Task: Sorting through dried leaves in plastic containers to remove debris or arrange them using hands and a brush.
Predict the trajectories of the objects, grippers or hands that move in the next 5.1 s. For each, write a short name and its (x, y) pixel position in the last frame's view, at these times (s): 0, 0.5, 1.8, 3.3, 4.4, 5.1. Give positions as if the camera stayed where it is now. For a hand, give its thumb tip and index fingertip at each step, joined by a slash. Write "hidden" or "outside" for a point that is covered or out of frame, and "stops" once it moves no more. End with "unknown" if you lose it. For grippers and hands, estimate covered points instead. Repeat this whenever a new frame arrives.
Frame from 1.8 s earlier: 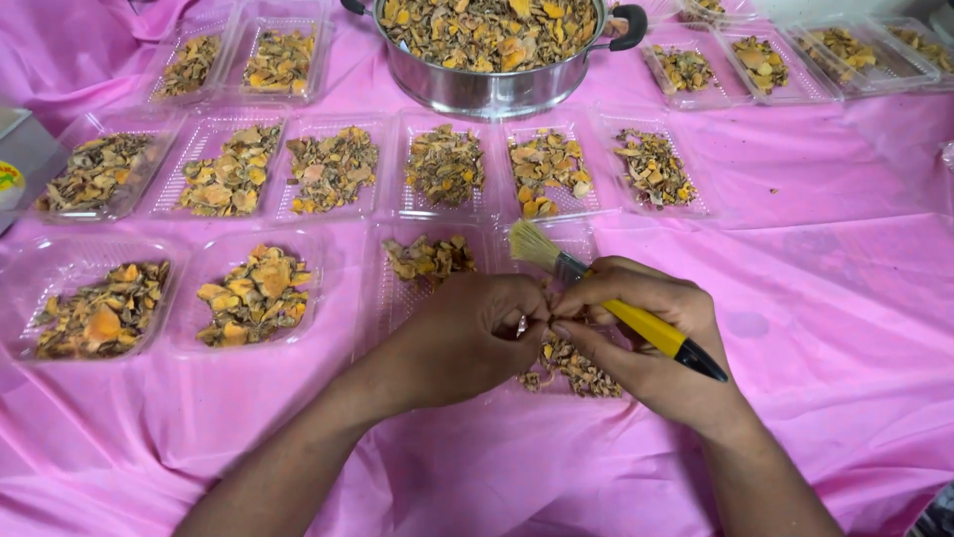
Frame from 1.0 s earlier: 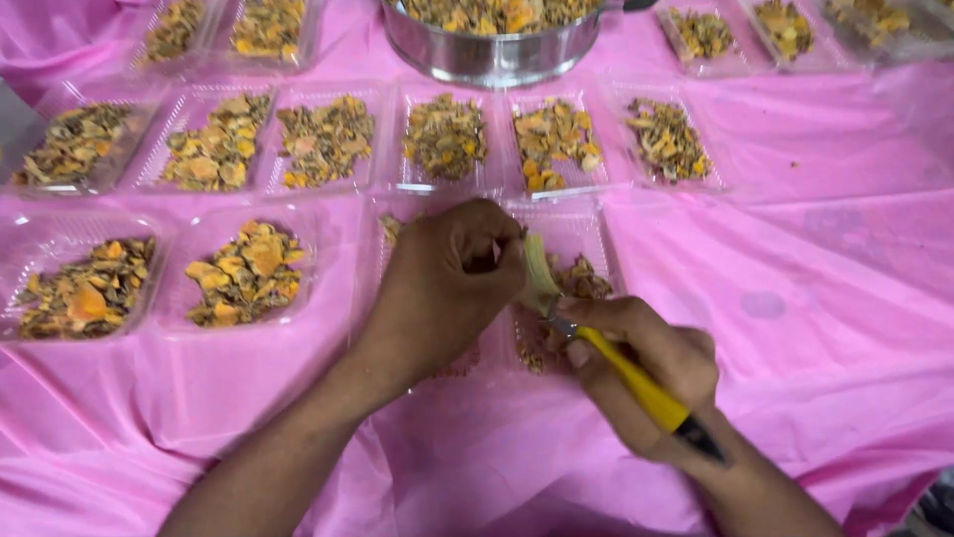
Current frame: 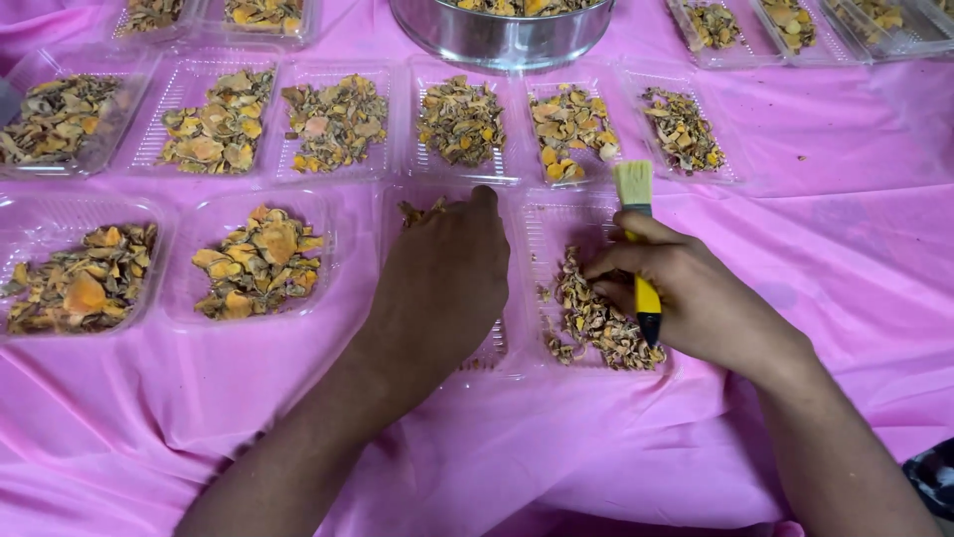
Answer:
yellow-handled paintbrush: (642, 254) (642, 268) (705, 264) (663, 358) (673, 278) (683, 317)
small dried yellow-brown slice: hidden (585, 265) (618, 264) hidden (606, 261) (612, 264)
left hand: (474, 244)/(483, 243) (590, 284)/(572, 291) (599, 281)/(599, 293) (572, 268)/(573, 271) (588, 293)/(589, 291) (604, 280)/(593, 302)
right hand: (595, 298)/(580, 284) (598, 284)/(590, 264) (637, 263)/(630, 258) (638, 351)/(637, 314) (611, 267)/(618, 242) (627, 280)/(641, 285)

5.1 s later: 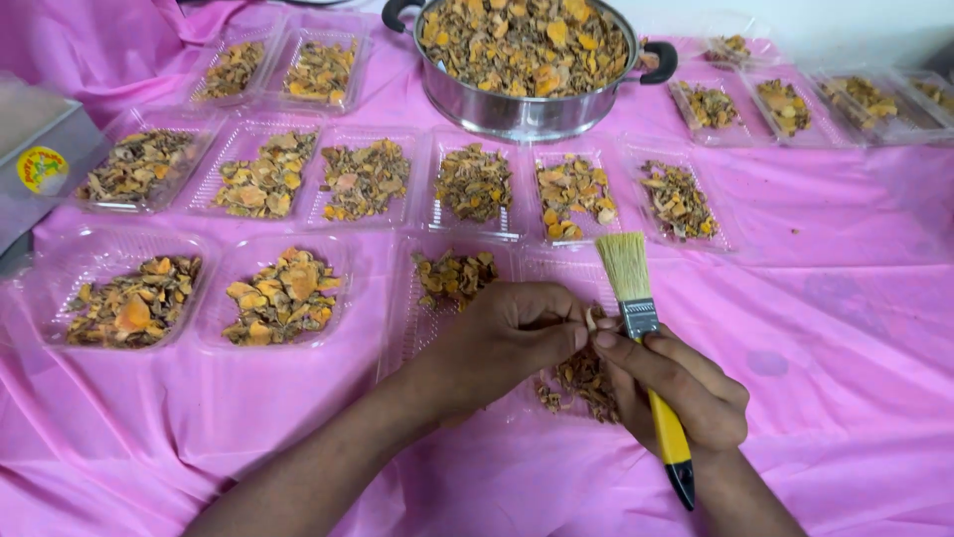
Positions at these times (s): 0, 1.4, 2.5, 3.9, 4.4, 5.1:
yellow-handled paintbrush: (656, 373) (678, 398) (625, 295) (620, 315) (624, 326) (631, 334)
left hand: (581, 333)/(569, 352) (558, 327)/(573, 325) (504, 293)/(488, 315) (555, 317)/(553, 333) (557, 317)/(537, 343) (559, 322)/(551, 346)
right hand: (606, 335)/(617, 340) (658, 396)/(648, 358) (595, 327)/(582, 326) (578, 335)/(575, 294) (578, 342)/(579, 305) (585, 337)/(585, 304)

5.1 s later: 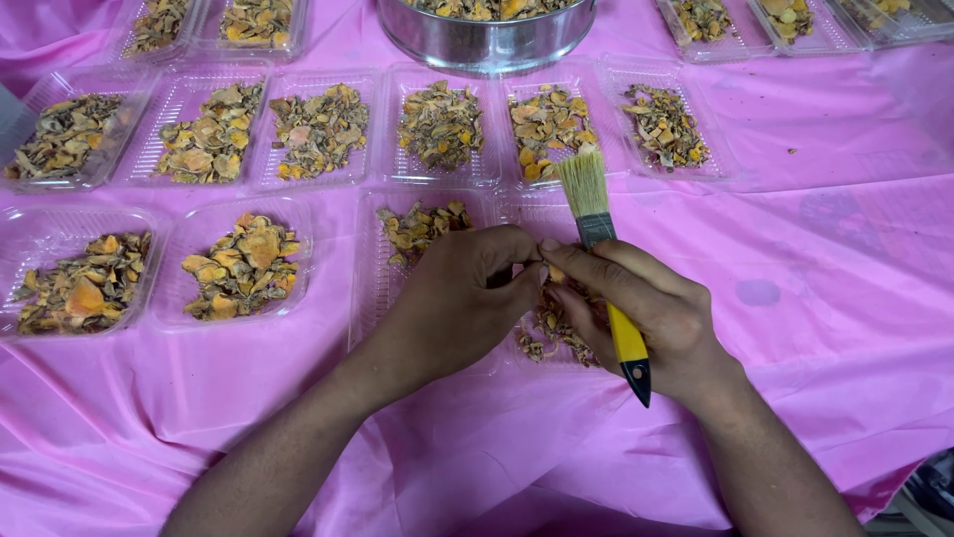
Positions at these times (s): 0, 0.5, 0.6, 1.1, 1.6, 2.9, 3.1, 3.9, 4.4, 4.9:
yellow-handled paintbrush: (608, 277) (616, 272) (661, 264) (625, 373) (581, 369) (630, 250) (632, 243) (627, 354) (616, 352) (663, 354)
small dried yellow-brown slice: (555, 272) (552, 266) (552, 263) (536, 250) (534, 252) (558, 264) (557, 259) (526, 231) (519, 227) (523, 223)
left hand: (531, 271)/(523, 297) (536, 267)/(543, 291) (532, 268)/(548, 287) (516, 264)/(515, 285) (505, 264)/(486, 284) (540, 265)/(565, 264) (540, 268)/(557, 273) (509, 248)/(521, 262) (510, 247)/(541, 248) (508, 238)/(520, 244)
right hand: (560, 284)/(556, 249) (557, 292)/(560, 248) (618, 288)/(604, 215) (601, 344)/(585, 307) (561, 354)/(556, 352) (564, 262)/(560, 251) (557, 273)/(556, 258) (609, 342)/(583, 304) (602, 341)/(585, 303) (673, 341)/(653, 295)

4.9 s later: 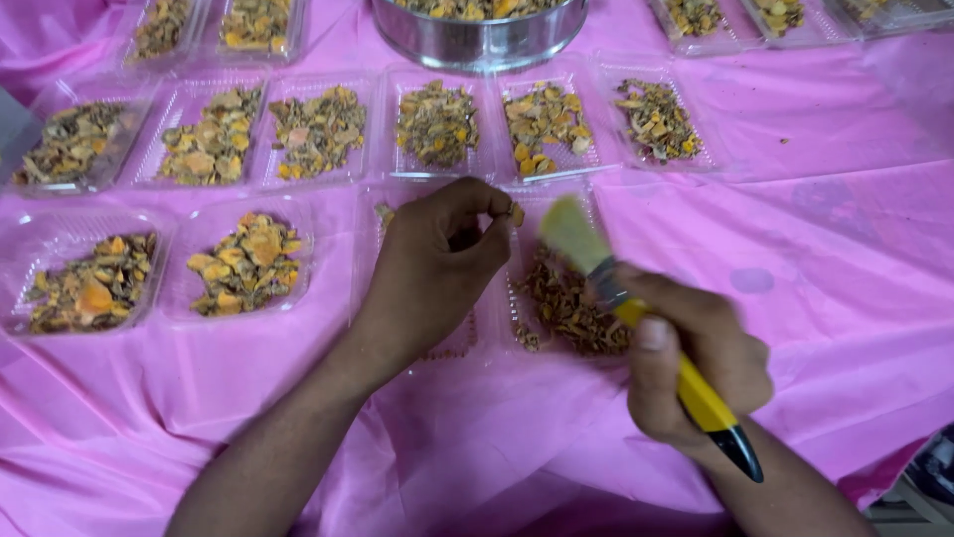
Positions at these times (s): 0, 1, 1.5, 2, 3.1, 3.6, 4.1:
yellow-handled paintbrush: (651, 336) (657, 239) (637, 272) (642, 275) (615, 283) (634, 286) (608, 283)
small dried yellow-brown slice: hidden hidden (559, 272) (556, 264) hidden (569, 266) (544, 257)
left hand: (502, 230)/(514, 235) (471, 244)/(473, 239) (535, 272)/(517, 289) (541, 277)/(540, 281) (554, 285)/(542, 288) (556, 282)/(532, 295) (534, 259)/(511, 284)
right hand: (660, 322)/(642, 280) (593, 304)/(589, 269) (572, 278)/(565, 265) (566, 268)/(576, 246) (561, 294)/(559, 293) (569, 284)/(575, 290) (558, 277)/(553, 274)

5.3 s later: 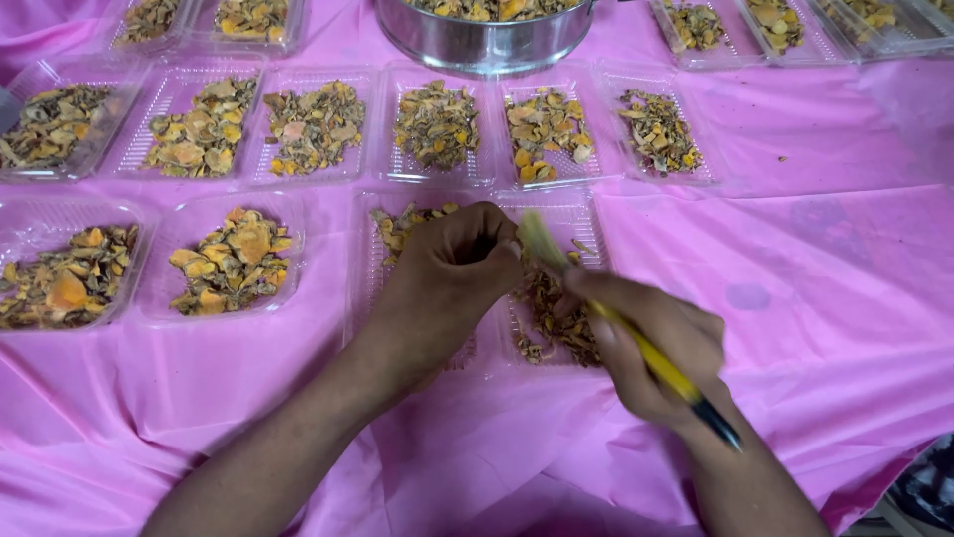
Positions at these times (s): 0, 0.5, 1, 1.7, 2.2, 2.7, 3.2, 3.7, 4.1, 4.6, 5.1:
yellow-handled paintbrush: (625, 333) (686, 369) (604, 387) (658, 239) (612, 265) (587, 269) (621, 280) (642, 276) (640, 341) (676, 357) (659, 309)
small dried yellow-brown slice: hidden hidden hidden hidden hidden hidden (556, 279) (560, 273) (547, 254) (530, 229) (539, 240)
left hand: (515, 255)/(487, 272) (511, 241)/(505, 263) (506, 239)/(504, 254) (418, 226)/(425, 222) (538, 381)/(528, 327) (505, 343)/(483, 330) (520, 310)/(541, 307) (545, 307)/(531, 326) (522, 258)/(504, 272) (521, 253)/(502, 260) (522, 265)/(514, 266)
right hand: (623, 330)/(594, 282) (678, 341)/(633, 316) (592, 368)/(573, 328) (607, 281)/(593, 246) (564, 315)/(545, 284) (564, 311)/(540, 298) (564, 302)/(564, 301) (607, 273)/(585, 274) (666, 335)/(660, 298) (683, 341)/(658, 309) (660, 291)/(629, 274)

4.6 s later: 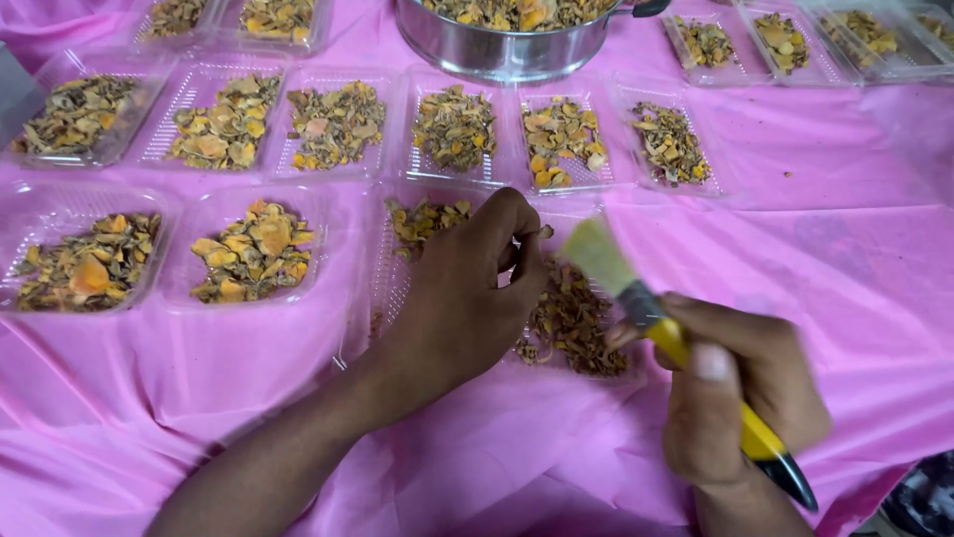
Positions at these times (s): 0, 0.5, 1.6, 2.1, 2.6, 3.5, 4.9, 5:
yellow-handled paintbrush: (686, 358) (668, 312) (706, 326) (668, 336) (684, 277) (622, 301) (665, 326) (644, 344)
left hand: (535, 254)/(518, 260) (536, 266)/(528, 266) (538, 250)/(526, 267) (532, 233)/(517, 258) (458, 218)/(449, 240) (543, 269)/(525, 298) (528, 272)/(518, 280) (529, 268)/(521, 275)
right hand: (693, 343)/(668, 312) (670, 295)/(640, 278) (683, 316)/(700, 261) (641, 318)/(631, 288) (660, 282)/(629, 272) (563, 317)/(563, 308) (656, 305)/(661, 283) (635, 320)/(638, 297)

